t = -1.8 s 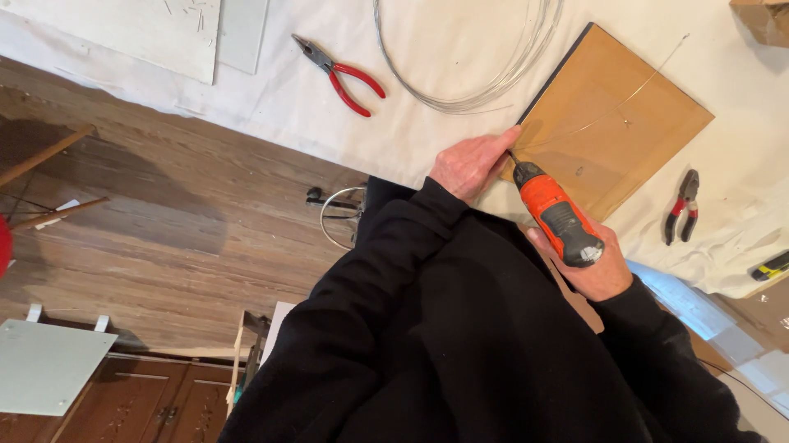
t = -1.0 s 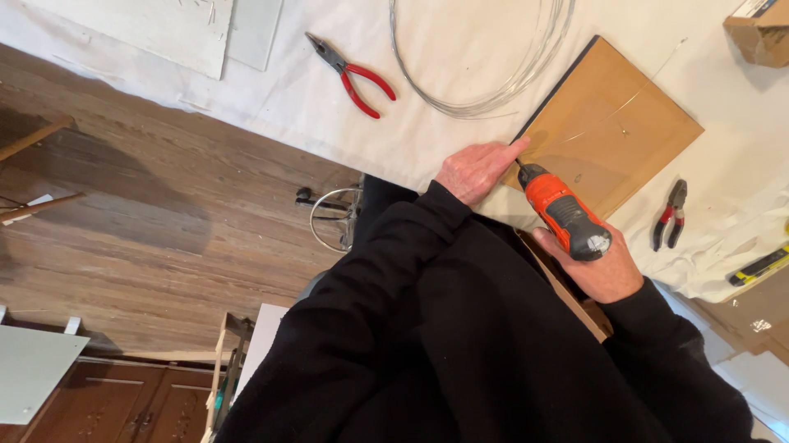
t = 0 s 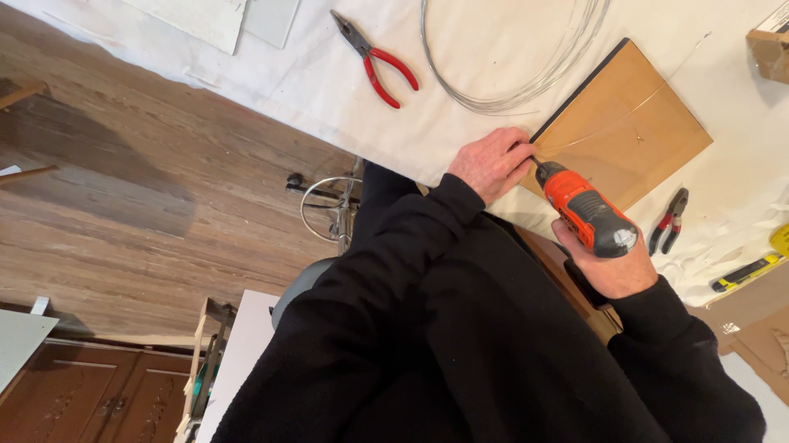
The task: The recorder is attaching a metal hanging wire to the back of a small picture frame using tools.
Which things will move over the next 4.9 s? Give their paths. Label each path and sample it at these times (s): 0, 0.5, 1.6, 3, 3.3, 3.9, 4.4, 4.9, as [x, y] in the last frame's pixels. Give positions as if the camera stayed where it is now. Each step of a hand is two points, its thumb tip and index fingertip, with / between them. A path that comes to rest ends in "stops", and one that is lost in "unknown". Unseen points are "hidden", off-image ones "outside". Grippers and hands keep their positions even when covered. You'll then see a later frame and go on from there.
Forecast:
orange and black cordless drill: [583, 209] [580, 210] [573, 210] [761, 285] outside [782, 260] stops
short metal hanging wire: [632, 112] [618, 109] [611, 113] [568, 117] [568, 117] [553, 90] [529, 94] [574, 121]
small metal screw: [531, 155] [527, 154] [524, 156] [583, 195] stops
left hand: [526, 164]/[534, 145] [527, 162]/[530, 150] [526, 161]/[529, 151] [459, 138]/[456, 139] [465, 134]/[446, 139] [618, 47]/[593, 41] [621, 34]/[600, 34] [663, 92]/[658, 84]
right hand: [556, 229]/[564, 212] [558, 230]/[569, 221] [557, 232]/[569, 222] [719, 255]/[744, 246] [768, 241]/[777, 234] [673, 265]/[704, 262] [611, 171]/[629, 161] [624, 170]/[647, 151]

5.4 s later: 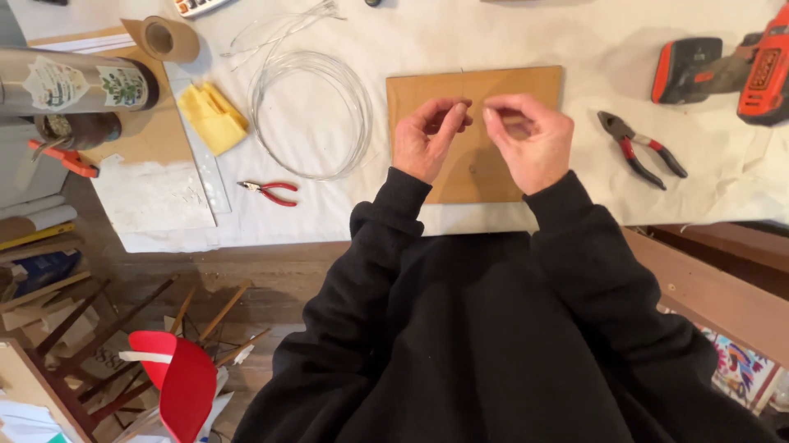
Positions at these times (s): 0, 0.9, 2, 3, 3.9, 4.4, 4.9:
short metal hanging wire: [451, 127] [456, 159] [459, 194] [455, 201] stops
small metal screw: [486, 107] [514, 113] [546, 159] [543, 179] [537, 184] stops
left hand: [459, 107]/[464, 99] [492, 143]/[498, 127] [529, 174]/[536, 160] [528, 189]/[535, 179] [526, 191]/[532, 183] stops
right hand: [488, 110]/[489, 100] [515, 115]/[528, 102] [552, 159]/[557, 159] [547, 181]/[550, 188] [542, 185]/[545, 194] [542, 190]/[551, 190] [544, 193]/[551, 190]

